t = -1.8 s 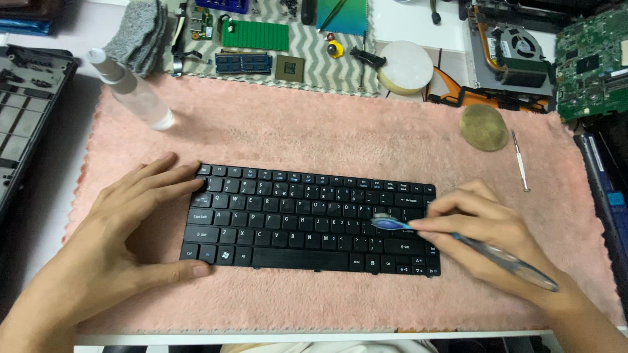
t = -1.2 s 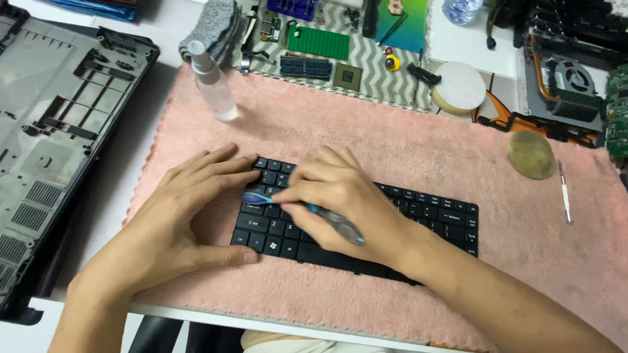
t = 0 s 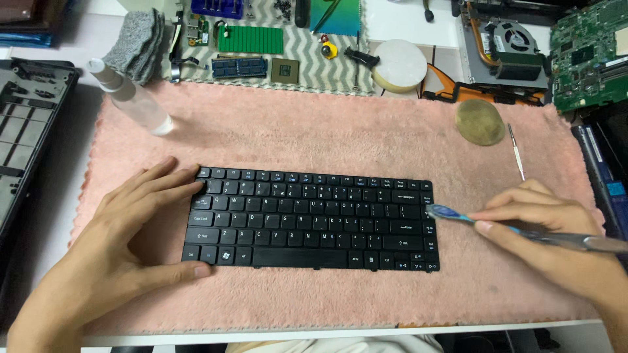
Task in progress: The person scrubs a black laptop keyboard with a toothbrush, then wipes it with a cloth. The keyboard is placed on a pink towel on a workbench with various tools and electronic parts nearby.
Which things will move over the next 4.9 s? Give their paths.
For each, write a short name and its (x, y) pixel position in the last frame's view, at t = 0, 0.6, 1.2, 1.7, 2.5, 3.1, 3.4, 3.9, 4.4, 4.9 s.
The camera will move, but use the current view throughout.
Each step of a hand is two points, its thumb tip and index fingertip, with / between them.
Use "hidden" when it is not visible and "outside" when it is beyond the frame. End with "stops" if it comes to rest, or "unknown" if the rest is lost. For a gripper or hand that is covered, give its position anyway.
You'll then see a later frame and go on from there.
blue and grey toothbrush: (528, 233) (442, 208) (240, 199) (263, 210) (509, 223) (462, 197) (358, 185) (243, 177) (348, 189) (528, 209)
left hand: (207, 284)/(204, 190) (208, 288)/(202, 193) (206, 286)/(192, 187) (207, 286)/(194, 182) (206, 288)/(198, 183) (210, 286)/(200, 185) (207, 287)/(194, 188) (206, 287)/(184, 178) (208, 287)/(198, 185) (207, 287)/(201, 185)
right hand: (479, 232)/(469, 226) (401, 218)/(386, 206) (219, 207)/(202, 200) (242, 210)/(229, 205) (470, 228)/(454, 216) (420, 203)/(408, 198) (326, 196)/(314, 191) (216, 189)/(210, 188) (315, 195)/(306, 195) (477, 209)/(466, 207)

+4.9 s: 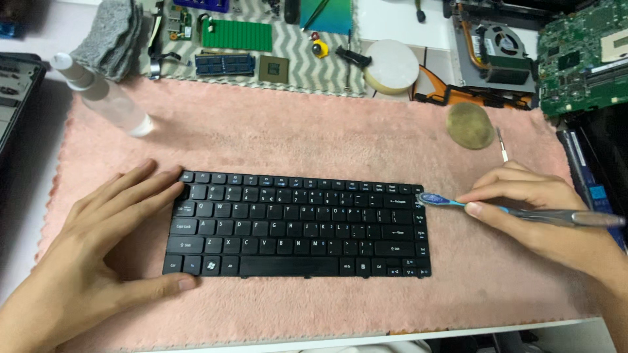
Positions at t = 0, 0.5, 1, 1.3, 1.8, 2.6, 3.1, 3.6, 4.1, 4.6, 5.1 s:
blue and grey toothbrush: (518, 213) (501, 210) (352, 191) (248, 179) (300, 181) (554, 218) (516, 203) (511, 181) stops
black laptop keyboard: (299, 225) (299, 225) (299, 225) (299, 225) (299, 225) (299, 225) (299, 225) (299, 225) (328, 234) (319, 230) (291, 215)
left hand: (191, 296)/(185, 188) (190, 298)/(183, 188) (194, 298)/(182, 189) (194, 299)/(154, 171) (193, 295)/(189, 209) (186, 258)/(173, 200) (149, 227)/(146, 202) (166, 236)/(166, 215) (167, 248)/(169, 208) (202, 234)/(198, 198) (182, 214)/(184, 177)
right hand: (468, 212)/(457, 209) (458, 211)/(447, 202) (311, 198)/(305, 196) (210, 190)/(204, 189) (260, 187)/(253, 184) (529, 196)/(516, 174) (546, 213)/(504, 185) (446, 233)/(431, 197) (434, 218)/(412, 190) (217, 92)/(198, 76) (109, 43)/(88, 24)

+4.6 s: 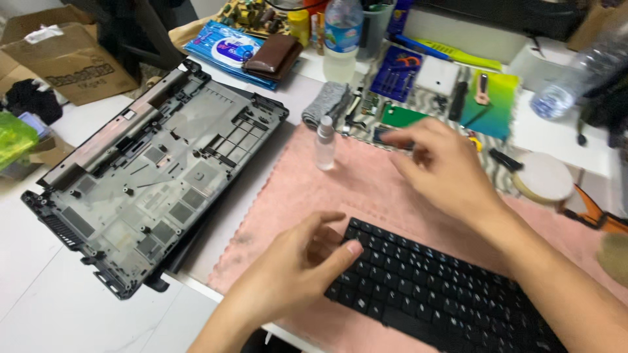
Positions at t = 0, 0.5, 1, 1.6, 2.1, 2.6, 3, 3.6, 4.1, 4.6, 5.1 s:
black laptop keyboard: (437, 292) (419, 268) (443, 289) (442, 305) stops
folded grey cloth: (327, 104) (324, 103) (419, 143) (468, 249) (364, 231) (401, 243) (460, 270) (573, 327) (605, 306) (351, 228) (389, 252)
left hand: (357, 253)/(349, 226) (345, 233)/(348, 207) (359, 251)/(365, 227) (381, 333)/(374, 296) (389, 336)/(371, 278) (388, 334)/(372, 279) (385, 331)/(376, 278) (380, 328)/(375, 279) (377, 331)/(373, 281) (373, 319)/(361, 280) (371, 312)/(361, 278)
right hand: (395, 159)/(384, 144) (331, 110)/(324, 97) (413, 136)/(412, 121) (446, 226)/(441, 241) (341, 227)/(356, 231) (393, 247)/(387, 242) (453, 272)/(449, 275) (540, 315)/(542, 315) (556, 294)/(571, 279) (335, 236)/(339, 235) (380, 257)/(398, 265)

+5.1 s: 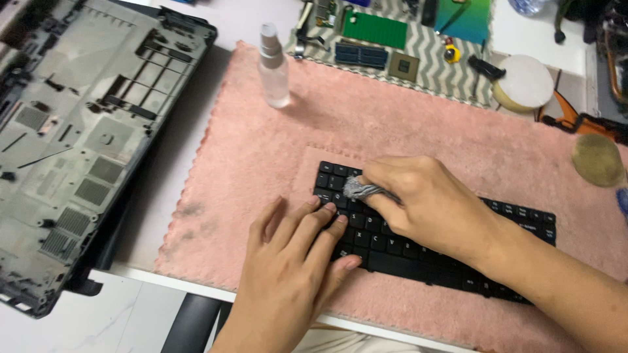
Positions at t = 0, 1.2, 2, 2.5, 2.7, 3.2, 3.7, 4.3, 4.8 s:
folded grey cloth: (371, 190) (602, 230) (355, 199) (487, 236) (540, 254) (563, 243) (308, 201) (437, 235) (574, 274)
left hand: (360, 260)/(344, 226) (354, 275)/(345, 227) (365, 275)/(351, 235) (363, 275)/(355, 240) (360, 275)/(353, 243) (368, 300)/(357, 254) (366, 298)/(349, 253) (361, 290)/(349, 257) (348, 290)/(344, 261)
right hand: (362, 198)/(383, 203) (563, 226)/(562, 217) (350, 209)/(368, 214) (463, 236)/(504, 259) (511, 252)/(555, 283) (526, 247)/(538, 245) (307, 216)/(315, 208) (426, 242)/(452, 247) (544, 275)/(596, 297)

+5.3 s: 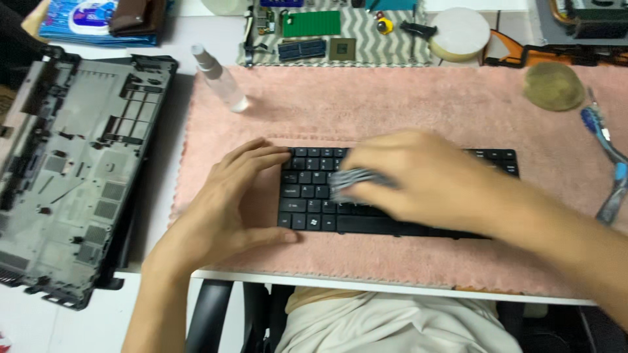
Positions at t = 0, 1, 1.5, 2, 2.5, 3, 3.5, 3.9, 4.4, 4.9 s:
folded grey cloth: (358, 182) (424, 206) (552, 200) (282, 216) (336, 218) (456, 221) (534, 225) (528, 194) (292, 218) (277, 198)
left hand: (298, 249)/(289, 161) (292, 242)/(292, 156) (288, 249)/(290, 156) (285, 248)/(286, 159) (281, 242)/(286, 155) (281, 242)/(289, 154) (278, 237)/(283, 153) (281, 257)/(279, 150) (292, 242)/(276, 144) (286, 244)/(271, 145)
right hand: (346, 199)/(346, 185) (428, 217)/(429, 216) (552, 208)/(549, 203) (290, 226)/(274, 212) (346, 226)/(338, 221) (469, 233)/(450, 219) (532, 231)/(521, 225) (508, 206)/(496, 185) (290, 229)/(284, 218) (288, 185)/(279, 192)

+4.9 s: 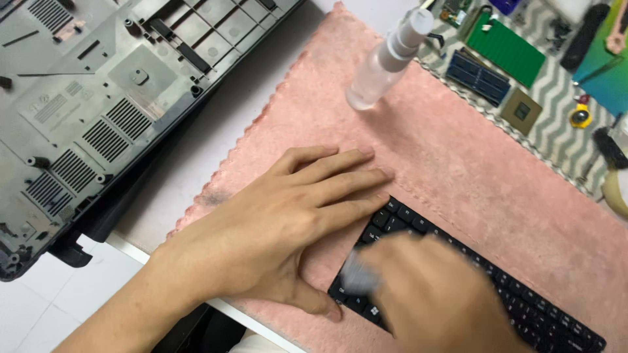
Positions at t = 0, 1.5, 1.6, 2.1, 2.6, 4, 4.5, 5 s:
folded grey cloth: (359, 274) (378, 277) (352, 326) (430, 204) hidden hidden (392, 303) (405, 263)
left hand: (339, 337)/(389, 200) outside/(386, 334) outside/(382, 340) outside/(390, 332) outside/(382, 346) outside/(385, 331) outside/(394, 330) outside/(395, 329)
right hand: (388, 275)/(361, 260) (387, 272)/(371, 265) (348, 326)/(344, 319) (423, 196)/(420, 194) (337, 318)/(345, 326) (395, 329)/(387, 312) (385, 283)/(398, 289) (411, 251)/(410, 254)

